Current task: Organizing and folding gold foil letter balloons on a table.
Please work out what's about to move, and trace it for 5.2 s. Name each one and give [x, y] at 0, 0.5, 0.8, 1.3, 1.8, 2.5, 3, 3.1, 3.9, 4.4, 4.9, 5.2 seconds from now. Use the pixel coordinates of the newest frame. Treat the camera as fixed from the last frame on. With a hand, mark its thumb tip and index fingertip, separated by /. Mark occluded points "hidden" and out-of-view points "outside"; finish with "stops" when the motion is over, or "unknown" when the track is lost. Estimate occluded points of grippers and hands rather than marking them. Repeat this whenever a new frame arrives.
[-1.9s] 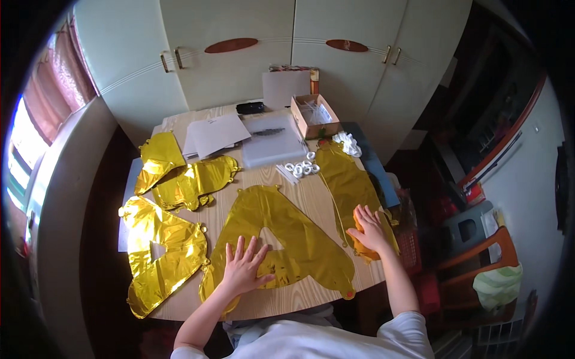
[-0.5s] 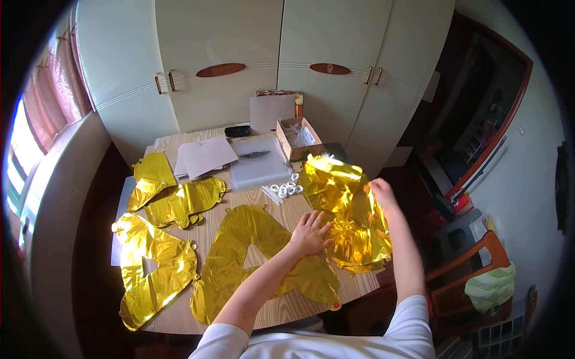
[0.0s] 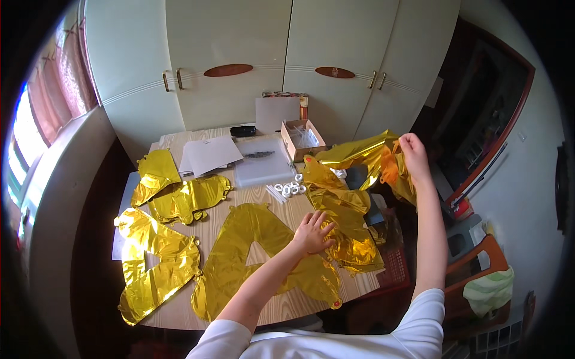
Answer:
gold foil letter balloon: [359, 162] [342, 229] [316, 266] [276, 259] [268, 262] [265, 257] stops
right hand: [400, 137]/[400, 142] [336, 249]/[337, 246] [301, 292]/[302, 289] [280, 291]/[280, 289] [283, 269]/[287, 245] [280, 263]/[282, 236] [282, 265]/[282, 242] [281, 263]/[282, 241] [187, 223]/[186, 209] [181, 216]/[185, 211] [181, 207]/[181, 207] [176, 215]/[176, 214]

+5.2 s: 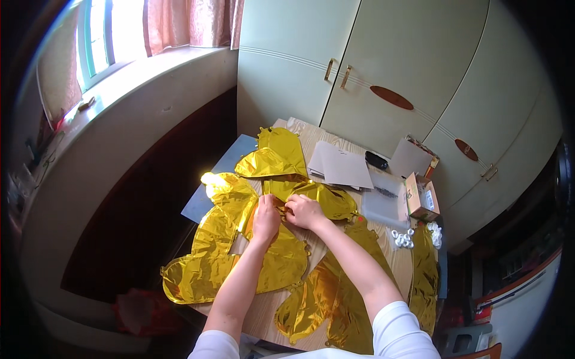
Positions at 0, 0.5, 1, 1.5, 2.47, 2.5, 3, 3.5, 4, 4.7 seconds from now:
gold foil letter balloon: [287, 188] [288, 188] [290, 189] [290, 187] [363, 128] [366, 132] [400, 168] [433, 231] [435, 255] [414, 261]
left hand: [272, 208]/[273, 198] [272, 207]/[271, 196] [279, 210]/[279, 200] [293, 217]/[289, 204] [293, 220]/[285, 206] [292, 220]/[283, 206] [321, 215]/[314, 188] [416, 248]/[422, 204] [408, 261]/[411, 254] [392, 263]/[386, 257]
right hand: [289, 210]/[289, 208] [289, 207]/[289, 206] [289, 202]/[293, 201] [296, 194]/[298, 193] [381, 95]/[382, 93] [380, 99]/[381, 97] [447, 131]/[443, 119] [489, 209]/[493, 200] [474, 234]/[471, 215] [461, 240]/[462, 240]

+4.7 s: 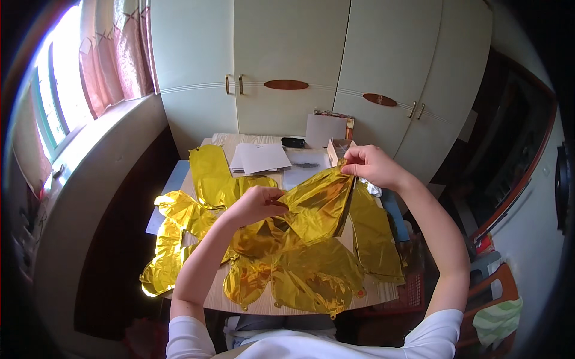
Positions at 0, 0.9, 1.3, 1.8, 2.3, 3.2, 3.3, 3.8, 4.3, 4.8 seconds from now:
gold foil letter balloon: [316, 205] [305, 235] [307, 251] [307, 254] [308, 258] [307, 257] [308, 257] [309, 257] [304, 260] [307, 261]
left hand: [285, 210]/[280, 207] [275, 194]/[279, 189] [268, 218]/[276, 214] [283, 234]/[279, 218] [294, 259]/[294, 234] unknown
right hand: [342, 168]/[347, 168] [309, 274]/[309, 273] [289, 297]/[291, 298] [285, 298]/[287, 298] [290, 298]/[292, 300] [287, 300]/[289, 302] [287, 300]/[289, 302] [287, 286]/[291, 286] [314, 232]/[310, 224] [318, 245]/[329, 238]

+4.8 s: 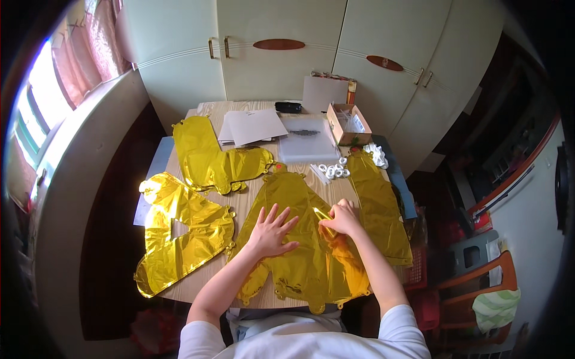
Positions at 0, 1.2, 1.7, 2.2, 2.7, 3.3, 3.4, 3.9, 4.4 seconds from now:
gold foil letter balloon: [310, 242] [305, 244] [304, 247] [306, 247] [308, 252] [316, 254] [316, 254] [319, 253] [301, 258]
right hand: [321, 224]/[333, 215] [316, 236]/[314, 217] [312, 236]/[307, 218] [311, 237]/[306, 209] [314, 248]/[307, 206] [325, 261]/[328, 237] [332, 284]/[334, 265] [345, 306]/[340, 310] [318, 304]/[320, 298]

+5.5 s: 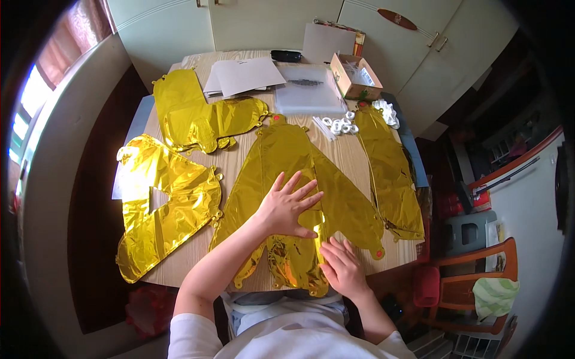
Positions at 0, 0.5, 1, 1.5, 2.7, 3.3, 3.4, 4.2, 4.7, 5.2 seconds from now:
gold foil letter A balloon: [341, 202] [341, 202] [341, 202] [341, 202] [341, 202] [341, 202] [341, 202] [341, 202] [342, 201] [355, 208]
right hand: [322, 266]/[322, 249] [319, 271]/[323, 239] [324, 285]/[322, 236] [332, 304]/[326, 274] [332, 288]/[323, 246] [340, 277]/[335, 255] [337, 248]/[337, 223] [339, 229]/[343, 207] [349, 221]/[365, 200] [366, 230]/[375, 209]

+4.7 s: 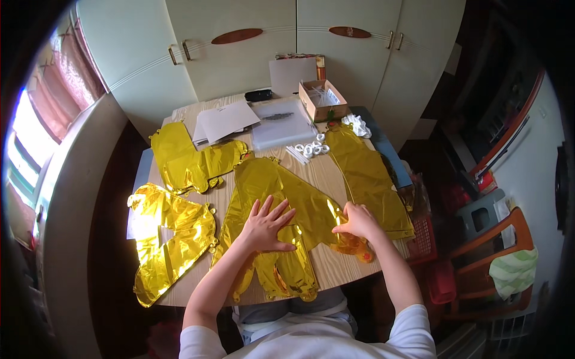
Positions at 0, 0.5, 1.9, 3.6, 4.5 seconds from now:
gold foil letter A balloon: [314, 214] [312, 214] [287, 218] [284, 214] [292, 227]
right hand: [335, 232]/[348, 210] [345, 236]/[350, 215] [318, 240]/[308, 238] [318, 240]/[310, 239] [319, 242]/[311, 244]

